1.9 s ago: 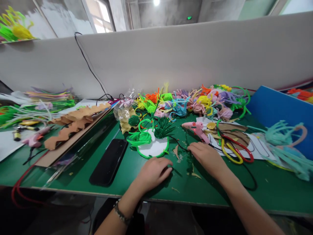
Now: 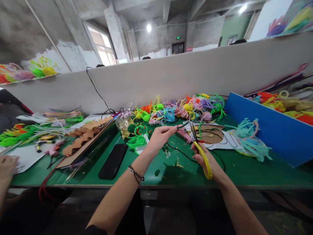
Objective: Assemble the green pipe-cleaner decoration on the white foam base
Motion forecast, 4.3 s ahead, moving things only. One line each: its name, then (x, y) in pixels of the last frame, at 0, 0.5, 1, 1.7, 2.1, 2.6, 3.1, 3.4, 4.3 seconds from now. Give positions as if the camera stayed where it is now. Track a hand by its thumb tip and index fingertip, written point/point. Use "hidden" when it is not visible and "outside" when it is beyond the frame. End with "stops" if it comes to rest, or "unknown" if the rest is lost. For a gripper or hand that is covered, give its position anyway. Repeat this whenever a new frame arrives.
dark green pipe-cleaner stem with looped leaves: (170, 131) (174, 135) (179, 132) (165, 137) (155, 138) (155, 151) (161, 146) (160, 145) (162, 142)
red and yellow handled scissors: (199, 149) (199, 153) (206, 151) (210, 145) stops
left hand: (179, 128)/(179, 131) (182, 134)/(185, 136) (186, 133)/(188, 136) (168, 134)/(167, 141) (157, 136)/(160, 145) (157, 145)/(164, 155) (163, 147)/(168, 153) (162, 146)/(163, 149) (162, 144)/(161, 150)
right hand: (193, 153)/(191, 151) (194, 156)/(194, 160) (203, 147)/(204, 161) (165, 140)/(164, 139) (156, 136)/(160, 140) (156, 135)/(160, 140) (162, 129)/(167, 134) (165, 126)/(169, 131) (162, 133)/(162, 140)

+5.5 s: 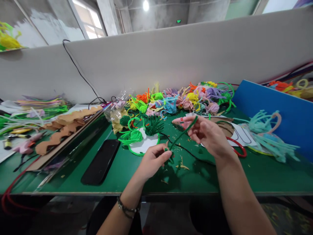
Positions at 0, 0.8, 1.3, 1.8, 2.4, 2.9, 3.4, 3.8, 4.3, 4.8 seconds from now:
dark green pipe-cleaner stem with looped leaves: (172, 146) (178, 157) (178, 161) (156, 152) (152, 147) (129, 152) (130, 154) (125, 154) (102, 175) (103, 174)
pink hot glue gun: (186, 121) (186, 121) (186, 121) (186, 121) (186, 118) (186, 116) (192, 104) (168, 134) (165, 140) (166, 140)
left hand: (173, 151)/(166, 159) (178, 157)/(183, 175) (183, 164)/(194, 180) (164, 149)/(166, 153) (154, 145)/(161, 151) (136, 146)/(144, 147) (134, 152)/(137, 151) (132, 154)/(134, 148) (132, 160)/(137, 153) (131, 160)/(137, 155)
right hand: (200, 121)/(185, 124) (180, 136)/(177, 143) (171, 143)/(172, 151) (202, 121)/(206, 116) unknown

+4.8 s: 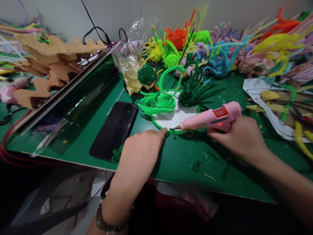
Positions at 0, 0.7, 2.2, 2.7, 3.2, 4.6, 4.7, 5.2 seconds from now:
dark green pipe-cleaner stem with looped leaves: (119, 153) (115, 152) (118, 149) (155, 140) (161, 142) (153, 137) stops
pink hot glue gun: (218, 118) (215, 119) (235, 115) (278, 111) (273, 115) (256, 118) (274, 108) (262, 98)
left hand: (159, 139)/(164, 132) (156, 137)/(160, 133) (161, 136)/(165, 131) (176, 134)/(182, 134) (181, 137)/(185, 137) (173, 131)/(177, 134) (170, 130)/(174, 132) (166, 125)/(175, 133)
right hand: (209, 129)/(225, 136) (209, 129)/(227, 134) (218, 124)/(239, 133) (239, 128)/(255, 138) (236, 130)/(255, 140) (234, 128)/(255, 137) (242, 121)/(265, 131) (272, 109)/(283, 107)

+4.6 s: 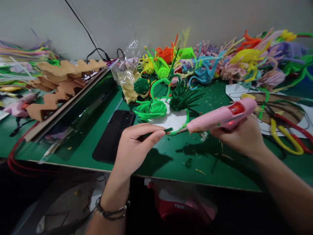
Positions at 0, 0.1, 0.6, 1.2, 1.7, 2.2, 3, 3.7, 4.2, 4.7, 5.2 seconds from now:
dark green pipe-cleaner stem with looped leaves: (147, 136) (146, 134) (145, 135) (182, 144) (179, 149) (184, 121) (187, 118) (204, 100) (188, 93) (173, 108) (173, 107)
pink hot glue gun: (227, 116) (239, 108) (236, 100) stops
left hand: (163, 130)/(166, 133) (160, 129)/(164, 131) (156, 125)/(165, 132) (173, 150)/(192, 124) (175, 153)/(192, 126) (157, 150)/(165, 126) (192, 160)/(187, 156) (188, 161)/(183, 161) (173, 165)/(165, 165) (158, 147)/(160, 130) (158, 146)/(159, 130)
right hand: (213, 126)/(229, 131) (219, 120)/(236, 126) (244, 109)/(252, 107) (188, 146)/(184, 146) (182, 158)/(179, 160) (187, 158)/(194, 158) (197, 162)/(181, 154) (209, 153)/(192, 147) (177, 120)/(172, 121) (164, 126)/(162, 128) (165, 128)/(163, 129)

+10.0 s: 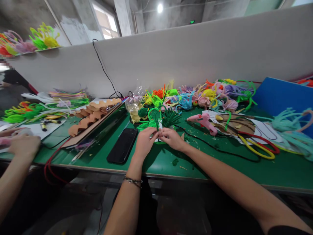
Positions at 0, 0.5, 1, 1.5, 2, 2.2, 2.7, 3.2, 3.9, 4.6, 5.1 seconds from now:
left hand: (159, 133)/(159, 136) (160, 130)/(160, 135) (155, 127)/(158, 129) (157, 128)/(160, 129) (158, 128)/(161, 130) (158, 128)/(160, 130) (157, 129)/(161, 130) (157, 129)/(161, 128) (158, 129)/(162, 129) (158, 128)/(161, 131) (161, 131)/(160, 127)

